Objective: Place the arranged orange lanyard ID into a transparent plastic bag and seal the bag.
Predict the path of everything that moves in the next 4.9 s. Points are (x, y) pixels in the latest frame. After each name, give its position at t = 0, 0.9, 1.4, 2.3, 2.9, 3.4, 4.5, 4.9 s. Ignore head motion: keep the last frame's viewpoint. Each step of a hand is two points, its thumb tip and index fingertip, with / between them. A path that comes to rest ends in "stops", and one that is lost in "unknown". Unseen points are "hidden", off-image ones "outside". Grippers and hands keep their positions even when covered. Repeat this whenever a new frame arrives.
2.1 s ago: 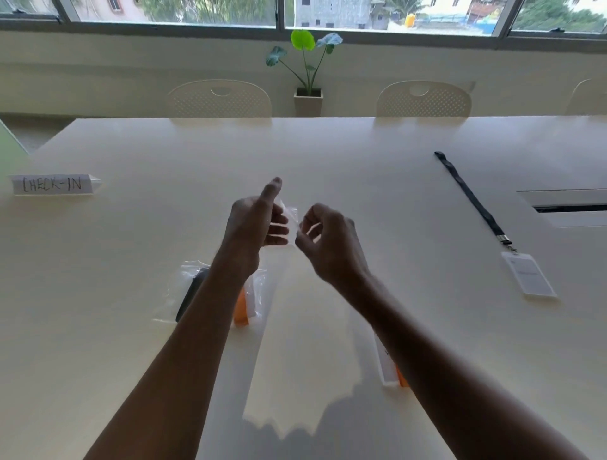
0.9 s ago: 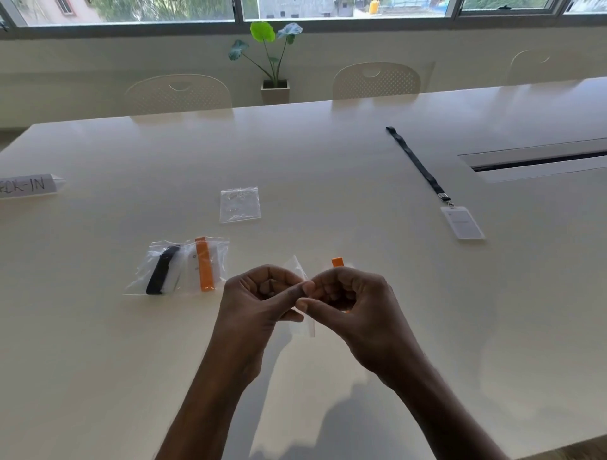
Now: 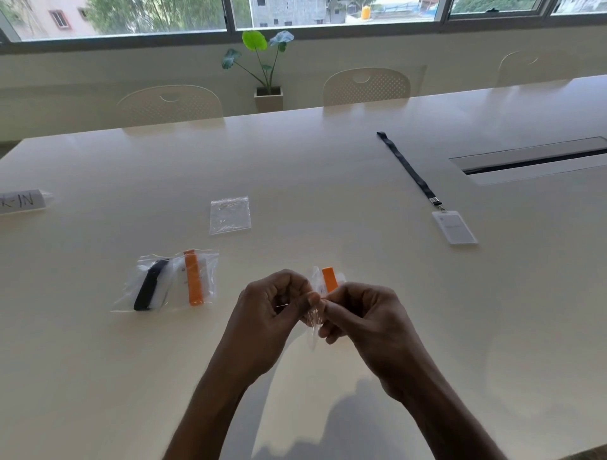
transparent zip bag: (315, 308) (328, 293) (324, 287) (298, 286) (292, 295) (291, 295) (303, 262) (313, 250)
ID holder with orange lanyard: (331, 283) (331, 283) (331, 283) (331, 283) (331, 283) (336, 297) (353, 262) (357, 255)
left hand: (315, 291)/(312, 299) (322, 298)/(317, 307) (312, 297)/(314, 292) (290, 293)/(290, 276) (285, 283)/(284, 270) (286, 285)/(285, 272) (305, 251)/(301, 248) (323, 257)/(320, 252)
right hand: (322, 302)/(321, 316) (341, 301)/(349, 315) (328, 292)/(334, 287) (298, 286)/(308, 258) (331, 279)/(336, 253) (324, 281)/(334, 272) (345, 273)/(354, 283) (339, 262)/(347, 273)

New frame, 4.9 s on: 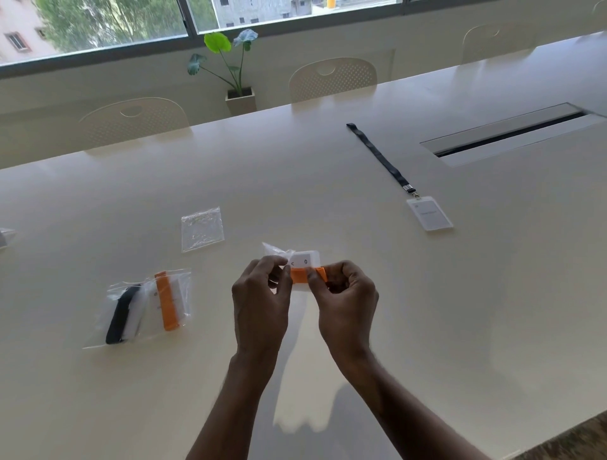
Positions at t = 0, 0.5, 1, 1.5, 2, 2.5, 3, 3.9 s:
transparent zip bag: (281, 259) (297, 266) (295, 264) (292, 274) (300, 286) (304, 285) (302, 284) (260, 294)
ID holder with orange lanyard: (302, 271) (302, 274) (293, 280) (285, 287) (294, 297) (299, 291) (297, 289) (239, 298)
left hand: (292, 265)/(288, 259) (291, 262)/(295, 262) (278, 254)/(281, 256) (274, 246)/(268, 245) (279, 258)/(283, 258) (276, 260)/(282, 260) (272, 262)/(277, 261) (216, 284)/(225, 277)
right hand: (308, 268)/(318, 278) (300, 270)/(310, 275) (296, 270)/(299, 267) (306, 270)/(297, 256) (311, 261)/(306, 238) (323, 249)/(322, 253) (319, 245)/(316, 251) (271, 252)/(267, 261)

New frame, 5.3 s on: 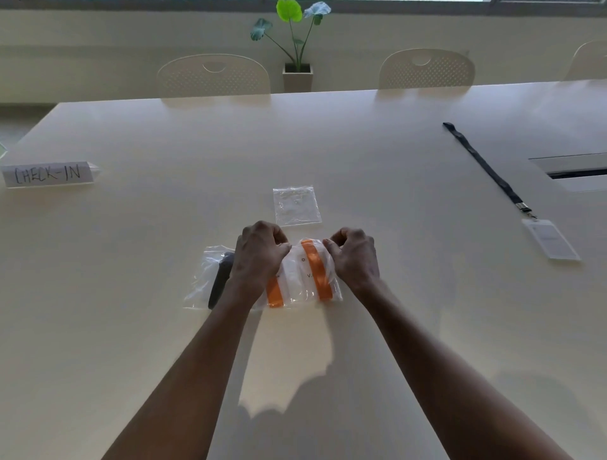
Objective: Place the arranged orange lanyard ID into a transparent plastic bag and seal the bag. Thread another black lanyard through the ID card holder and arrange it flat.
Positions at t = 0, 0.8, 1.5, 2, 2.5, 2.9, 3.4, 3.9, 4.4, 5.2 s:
ID holder with black lanyard: (550, 239) (550, 239) (550, 239) (550, 237) (537, 251) (523, 268) (507, 269) (464, 243) (508, 259) (482, 295)
left hand: (291, 242)/(285, 240) (299, 274)/(292, 246) (458, 277)/(447, 246) (544, 255)/(526, 226) (527, 246)/(524, 247) (517, 260)/(525, 252) (521, 261)/(507, 241) (460, 239)/(450, 215) (462, 258)/(470, 247) (481, 252)/(477, 303)
right hand: (327, 240)/(332, 243) (316, 267)/(318, 248) (483, 254)/(491, 239) (541, 249)/(565, 230) (532, 261)/(562, 250) (550, 258)/(556, 222) (492, 270)/(475, 254) (463, 289)/(444, 297) (523, 279)/(484, 291) (508, 282)/(489, 283)

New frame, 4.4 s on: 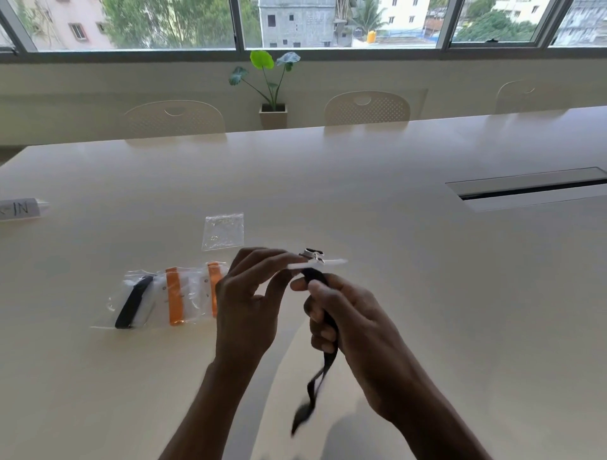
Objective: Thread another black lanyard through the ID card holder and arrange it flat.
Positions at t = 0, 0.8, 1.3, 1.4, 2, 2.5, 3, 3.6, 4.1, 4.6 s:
ID holder with black lanyard: (315, 265) (294, 296) (317, 276) (311, 261) (295, 259) (328, 297) (344, 311) (343, 306) (343, 303) (334, 309)
left hand: (292, 267)/(297, 257) (286, 260)/(291, 303) (300, 277)/(304, 268) (297, 269)/(297, 258) (289, 260)/(284, 260) (319, 291)/(314, 297) (335, 308)/(332, 313) (339, 311)/(328, 289) (336, 308)/(320, 288) (275, 266)/(263, 249)
right hand: (316, 280)/(291, 292) (338, 287)/(313, 287) (322, 288)/(311, 288) (313, 298)/(301, 303) (326, 307)/(319, 301) (339, 293)/(331, 289) (341, 294)/(356, 284) (337, 292)/(342, 293) (336, 290)/(348, 281) (277, 247)/(285, 238)

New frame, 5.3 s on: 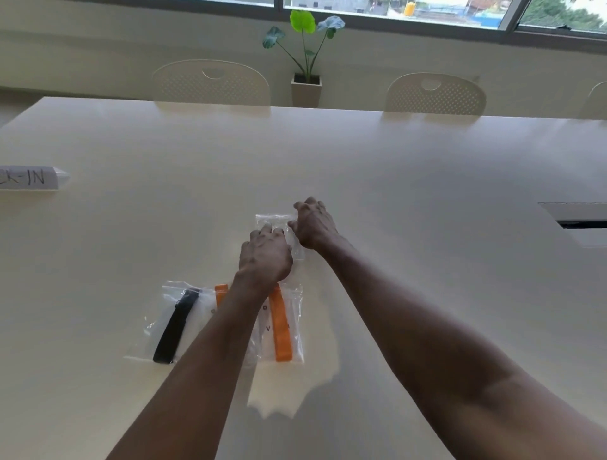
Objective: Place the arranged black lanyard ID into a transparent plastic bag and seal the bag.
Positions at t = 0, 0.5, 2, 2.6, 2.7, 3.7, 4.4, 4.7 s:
transparent zip bag: (280, 230) (293, 222) (443, 424) (452, 405) (467, 417) (476, 428) (492, 432) (468, 420)
left hand: (287, 244)/(277, 233) (303, 228)/(290, 222) (459, 450)/outside (466, 435)/(473, 440) (467, 434)/(471, 439) (475, 421)/(478, 398) (455, 417)/(468, 411) (429, 400)/(443, 390)
right hand: (290, 221)/(297, 209) (310, 226)/(313, 224) outside (472, 440)/outside (484, 435)/outside outside/(471, 446) (510, 419)/outside (492, 411)/(511, 439)

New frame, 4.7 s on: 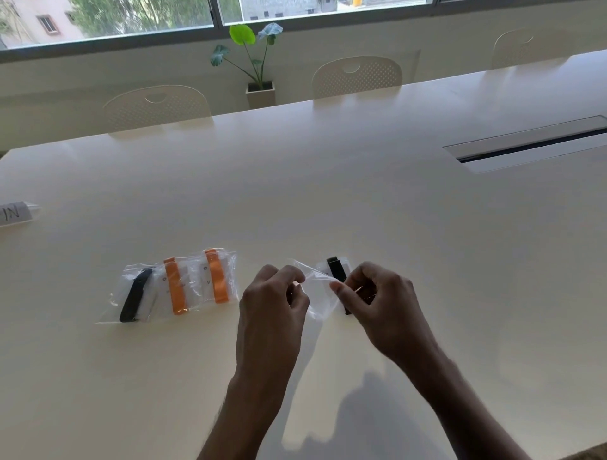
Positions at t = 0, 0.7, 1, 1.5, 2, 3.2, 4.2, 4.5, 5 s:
ID holder with black lanyard: (339, 284) (339, 285) (341, 284) (344, 245) (333, 270) (320, 268) (338, 279) (335, 281) (337, 286)
transparent zip bag: (318, 288) (301, 293) (299, 286) (303, 277) (307, 253) (317, 259) (335, 280) (332, 281) (335, 286)
left hand: (299, 286)/(305, 276) (287, 284)/(289, 280) (286, 275)/(289, 271) (292, 265)/(294, 264) (306, 252)/(302, 247) (300, 244)/(301, 241) (310, 273)/(308, 264) (311, 276)/(309, 270) (305, 278)/(304, 273)
right hand: (335, 280)/(352, 296) (329, 272)/(326, 250) (336, 273)/(338, 260) (355, 243)/(367, 242) (335, 279)/(351, 283) (322, 270)/(324, 253) (351, 253)/(355, 233) (356, 261)/(360, 245) (357, 263)/(352, 258)

